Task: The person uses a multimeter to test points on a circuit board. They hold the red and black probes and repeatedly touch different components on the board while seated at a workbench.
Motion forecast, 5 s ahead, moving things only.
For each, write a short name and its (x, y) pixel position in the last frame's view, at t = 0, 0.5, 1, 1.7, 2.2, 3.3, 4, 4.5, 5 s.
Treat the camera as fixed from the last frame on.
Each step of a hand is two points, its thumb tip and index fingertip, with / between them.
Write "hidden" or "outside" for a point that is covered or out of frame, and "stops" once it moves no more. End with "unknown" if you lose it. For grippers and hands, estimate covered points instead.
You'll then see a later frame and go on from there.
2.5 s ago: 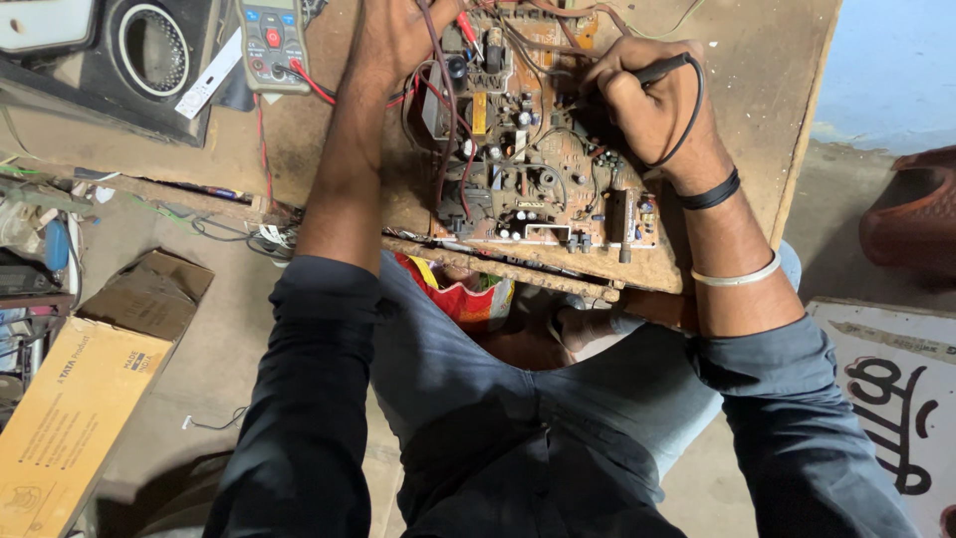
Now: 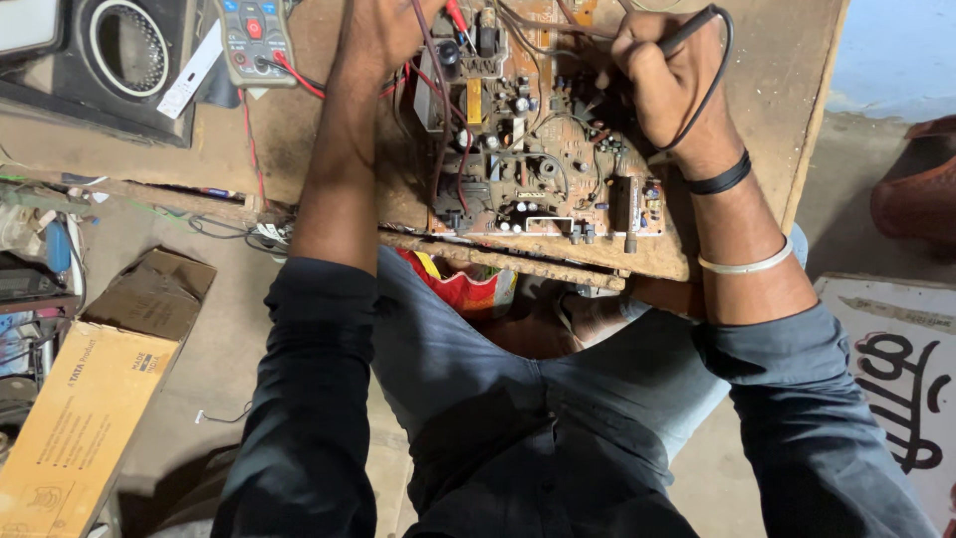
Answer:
black multimeter probe: (675, 39) (669, 38) (674, 31) (705, 43) (692, 44) (684, 38) (665, 43) (648, 21) (644, 47)
right hand: (641, 48)/(631, 75) (645, 57)/(641, 77) (640, 33)/(652, 63) outside/(733, 29) outside/(719, 16) outside/(719, 4) outside/(677, 27) outside/(658, 9) (614, 82)/(609, 36)

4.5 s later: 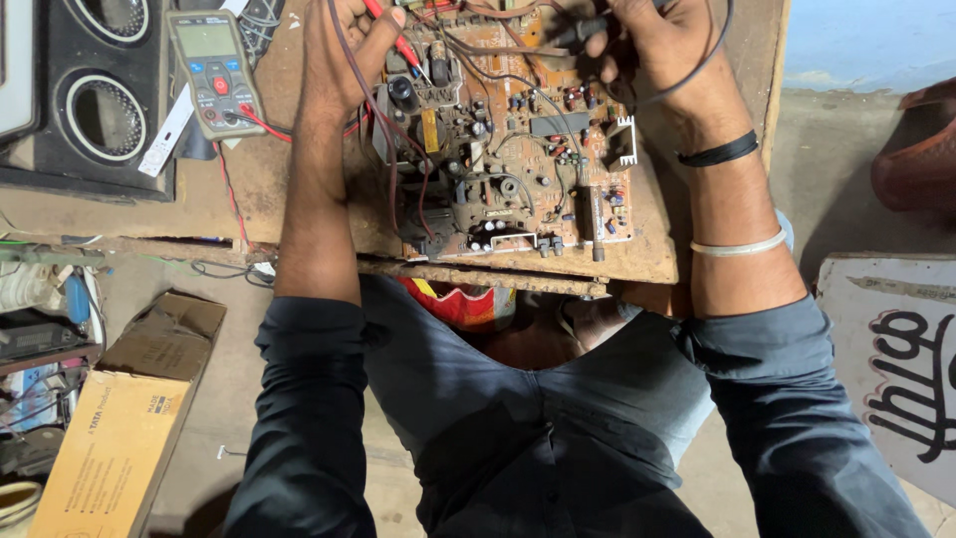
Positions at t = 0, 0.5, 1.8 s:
black multimeter probe: (587, 28) (589, 53) (578, 64)
left hand: (397, 11)/(378, 41) (397, 9)/(386, 17) (393, 11)/(369, 36)
right hand: outside/(595, 17) (565, 91)/(553, 47) (558, 99)/(553, 56)

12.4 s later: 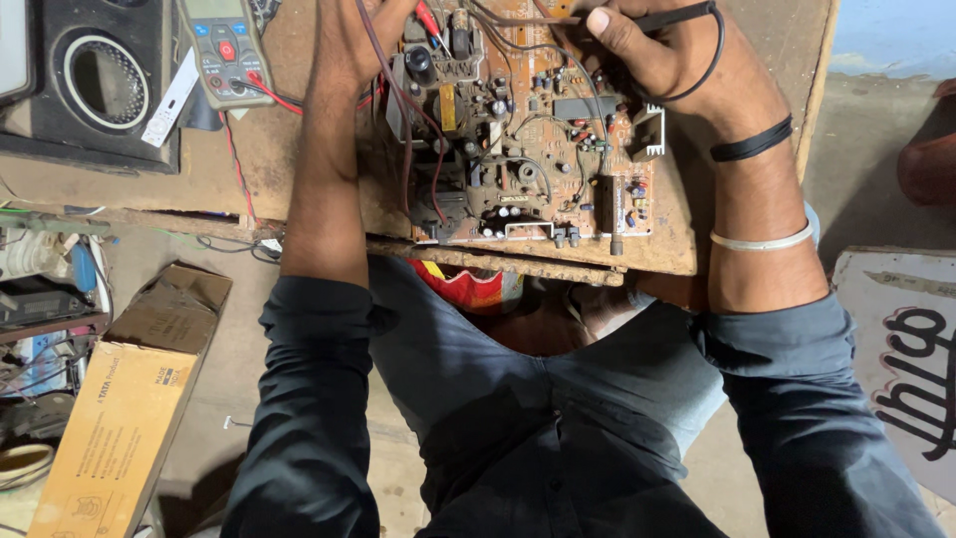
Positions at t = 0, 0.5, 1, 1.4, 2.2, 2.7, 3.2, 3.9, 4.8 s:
black multimeter probe: (657, 19) (653, 25) (649, 29) (652, 35) (657, 35) (669, 29) (670, 34) (671, 34) (650, 25)

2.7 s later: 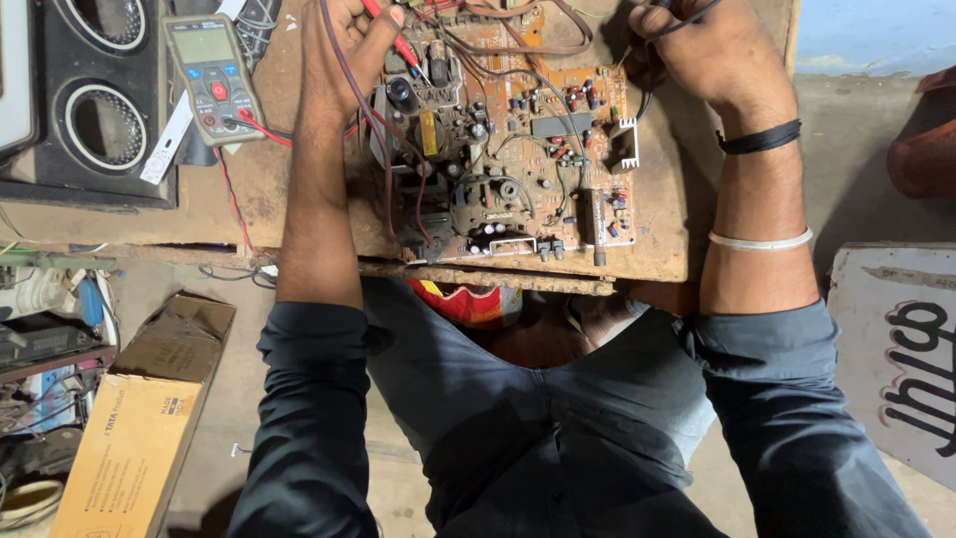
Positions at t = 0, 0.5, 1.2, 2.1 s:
black multimeter probe: (638, 40) (640, 45) (640, 45) (614, 40)
right hand: (645, 5)/(639, 25) (651, 10)/(643, 27) (640, 13)/(637, 25) (596, 57)/(585, 62)

